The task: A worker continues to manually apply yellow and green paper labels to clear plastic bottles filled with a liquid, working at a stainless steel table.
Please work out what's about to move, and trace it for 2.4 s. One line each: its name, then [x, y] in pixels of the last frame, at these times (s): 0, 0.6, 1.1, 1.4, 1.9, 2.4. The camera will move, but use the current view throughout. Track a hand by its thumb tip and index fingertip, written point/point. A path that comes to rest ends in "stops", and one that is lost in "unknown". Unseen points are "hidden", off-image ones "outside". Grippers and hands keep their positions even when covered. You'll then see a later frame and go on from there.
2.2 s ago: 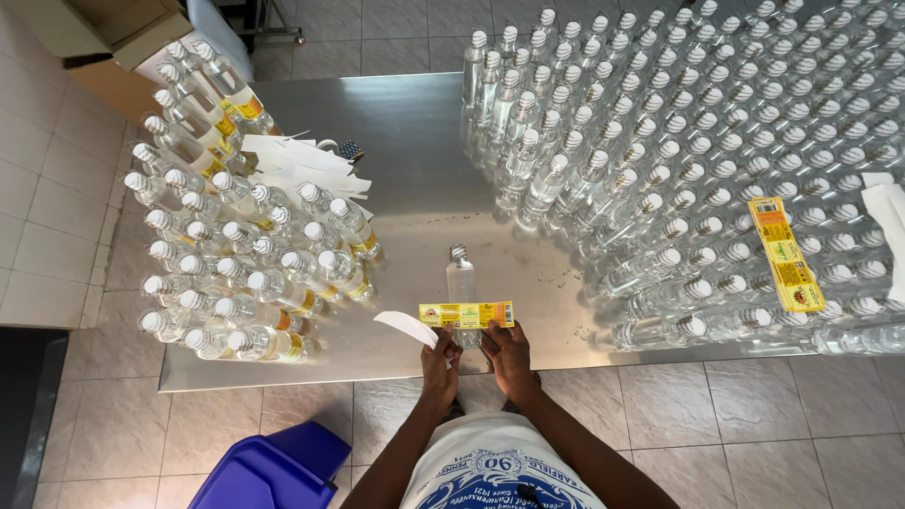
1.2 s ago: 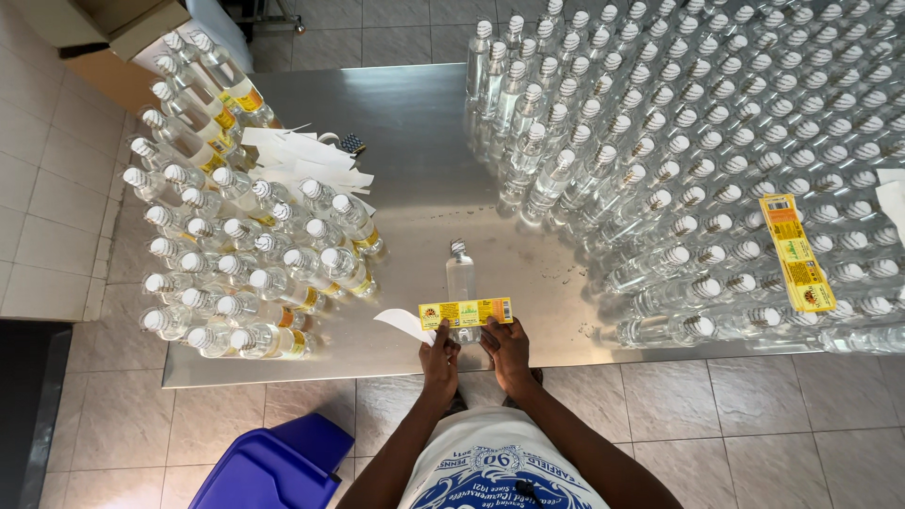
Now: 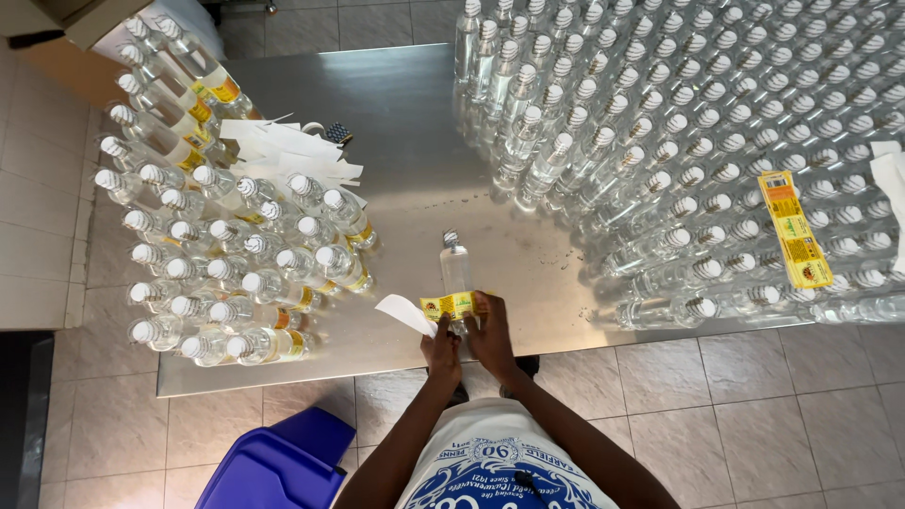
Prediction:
clear bottle with white cap: [457, 283] [449, 277] [454, 274] [452, 287] [420, 317] [326, 311]
yellow and green label: [452, 305] [438, 300] [435, 298] [441, 305] [407, 332] [332, 322]
white backing paper strip: [407, 314] [392, 304] [377, 305] [428, 323] [389, 335] [351, 363]
left hand: [446, 312]/[437, 330] [437, 306]/[429, 320] [418, 313]/[410, 307] [440, 332]/[426, 303] [405, 352]/[398, 329] [348, 373]/[377, 385]
right hand: [466, 317]/[477, 292] [431, 304]/[441, 287] [435, 315]/[441, 279] [434, 329]/[429, 290] [407, 354]/[401, 317] [340, 330]/[330, 288]

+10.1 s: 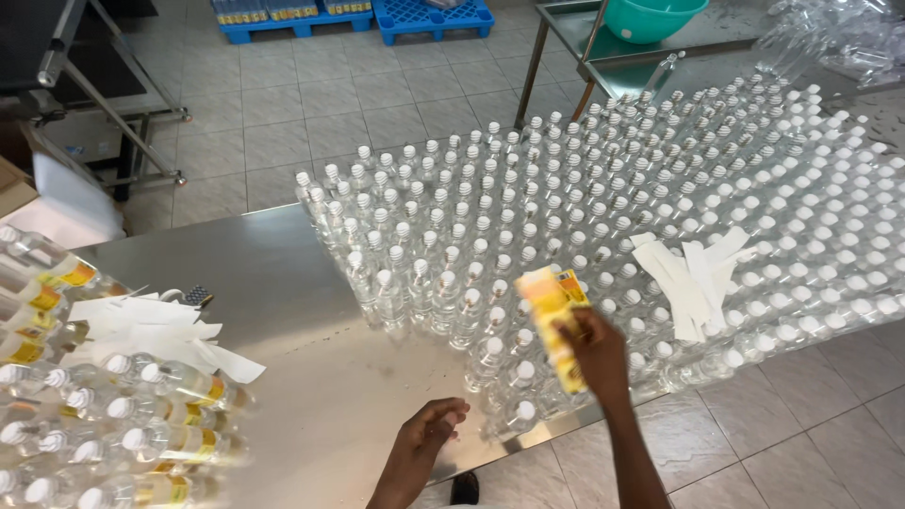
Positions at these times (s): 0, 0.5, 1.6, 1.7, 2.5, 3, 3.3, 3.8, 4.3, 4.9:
clear bottle with white cap: [512, 420] [512, 420] [353, 454] [236, 469] stops
yellow and green label: [549, 325] [346, 424] [323, 445] [342, 425] [391, 435] [416, 363] [383, 381] [394, 400] [388, 432] [381, 431]
left hand: [454, 422]/[469, 414] [338, 410]/[355, 406] [313, 400]/[346, 401] [335, 396]/[352, 412] [388, 401]/[382, 373] [381, 415]/[366, 386] [376, 397]/[372, 381] [380, 403]/[379, 387] [370, 400]/[369, 379] [375, 404]/[386, 392]
right hand: [558, 333]/[566, 324] [505, 435]/[565, 428] [380, 398]/[383, 388] [393, 376]/[378, 379] [424, 381]/[421, 390] [486, 341]/[488, 331] [381, 420]/[383, 379] [384, 420]/[385, 389] [406, 401]/[407, 393] [399, 404]/[396, 401]

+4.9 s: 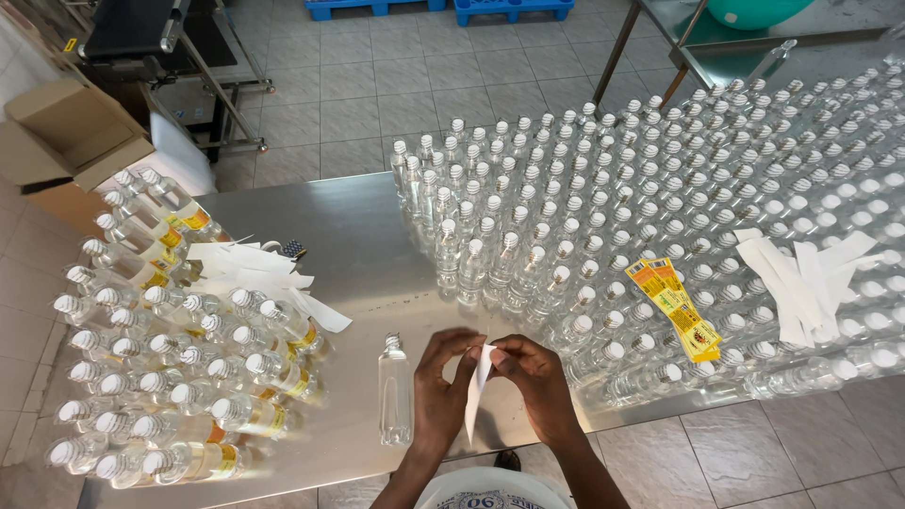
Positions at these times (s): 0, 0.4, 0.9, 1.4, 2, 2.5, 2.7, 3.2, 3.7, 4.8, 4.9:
yellow and green label: [478, 385] [495, 381] [481, 364] [498, 345] [485, 360] [480, 388] [471, 393] [464, 388] [443, 405] [360, 355] [360, 358]
white backing paper strip: hidden hidden hidden hidden hidden hidden hidden [494, 369] [454, 389] [455, 397] [427, 396]
left hand: [476, 358]/[486, 349] [480, 362]/[491, 354] [458, 354]/[471, 352] [420, 392]/[427, 392] [466, 361]/[473, 359] [476, 375]/[483, 367] [477, 376]/[483, 369] [438, 379]/[437, 366] [427, 384]/[442, 375] [352, 372]/[352, 370] [349, 368]/[348, 367]
right hand: [495, 363]/[490, 360] [491, 370]/[486, 367] [490, 364]/[488, 360] [544, 330]/[546, 324] [490, 357]/[487, 351] [480, 375]/[470, 380] [484, 372]/[467, 365] [512, 367]/[499, 361] [463, 410]/[455, 361] [434, 397]/[439, 400] [396, 400]/[401, 400]

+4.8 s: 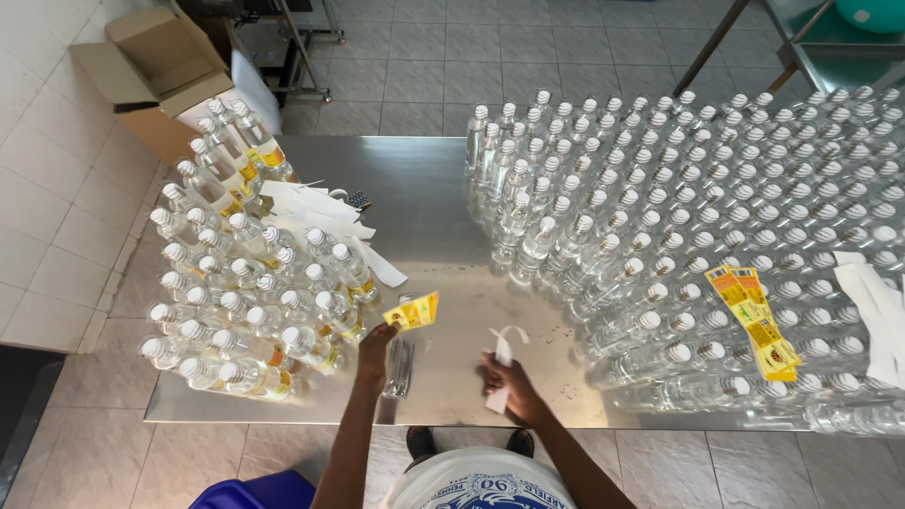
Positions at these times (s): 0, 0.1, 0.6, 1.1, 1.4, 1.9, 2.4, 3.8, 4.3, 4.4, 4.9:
clear bottle with white cap: [400, 353] [400, 353] [465, 345] [510, 349] [510, 349] [510, 349] [510, 349] [507, 347] [491, 340] [489, 339] [504, 322]
yellow and green label: [413, 311] [412, 314] [464, 358] [483, 361] [520, 363] [524, 369] [519, 372] [498, 371] [484, 358] [482, 354] [487, 349]
white backing paper strip: [501, 368] [472, 362] [488, 355] [521, 375] [536, 404] [548, 410] [544, 414] [524, 392] [505, 369] stops
left hand: [404, 326]/[403, 324] [402, 322]/[400, 321] [457, 347]/[460, 349] [489, 367]/[472, 371] [505, 371]/[488, 378] [501, 374]/[488, 382] [495, 375]/[482, 383] [490, 371]/[481, 374] [481, 362]/[471, 364] [476, 360]/[465, 360] [473, 347]/[455, 329]
right hand: [480, 364]/[483, 368] [442, 360]/[445, 361] [467, 352]/[470, 356] [509, 386]/[528, 364] [538, 367]/[538, 376] [544, 376]/[546, 390] [538, 377]/[540, 392] [526, 370]/[516, 381] [500, 341]/[486, 352] [500, 343]/[486, 354] [518, 340]/[514, 355]

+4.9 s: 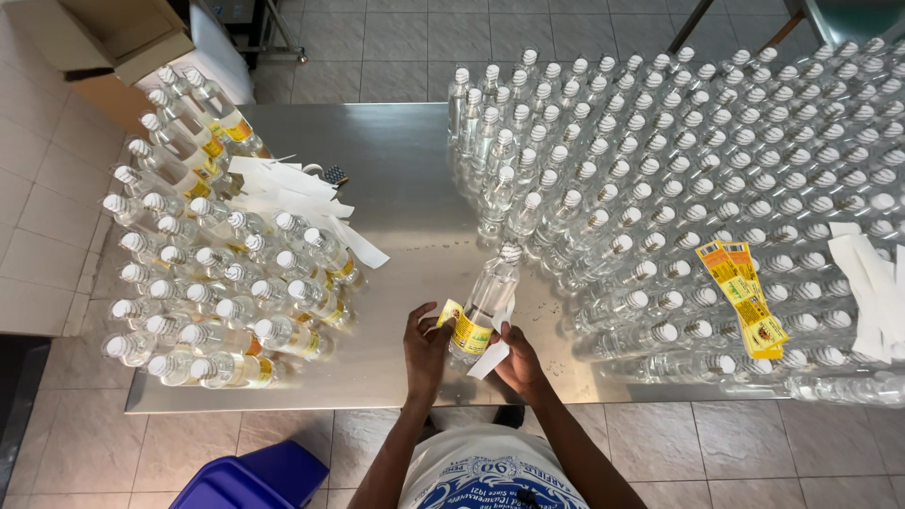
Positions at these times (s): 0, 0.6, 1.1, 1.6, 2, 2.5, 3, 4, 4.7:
clear bottle with white cap: [485, 304] [474, 318] [349, 368] [277, 383] [260, 368] [288, 332] [301, 311] [380, 278] [380, 278]
yellow and green label: [468, 331] [455, 356] [319, 391] [309, 372] [301, 358] [291, 341] [318, 318] [386, 287] [386, 287]
white backing paper strip: [491, 355] [496, 351] [438, 326] [357, 209] [357, 237] [368, 219] stops
yellow and green label: [741, 298] [741, 298] [741, 298] [741, 298] [741, 298] [741, 298] [741, 298] [731, 271] [498, 330]
stack of yellow labels: [749, 301] [749, 301] [749, 301] [749, 301] [749, 301] [749, 301] [749, 301] [742, 276] [745, 301]
left hand: [454, 330]/[436, 311] [480, 374]/[450, 329] [403, 379]/[356, 352] [358, 373]/[307, 362] [340, 369]/[312, 376] [348, 346]/[277, 357] [350, 302]/[284, 327] [418, 335]/[382, 321] [498, 333]/[501, 329]
right hand: [499, 321]/[496, 337] [501, 342]/[493, 365] [436, 343]/[444, 354] [347, 215]/[350, 210] [359, 235]/[360, 235] [532, 369]/[521, 364] [550, 365]/[537, 360] [730, 315]/[735, 299] [594, 360]/[614, 350]

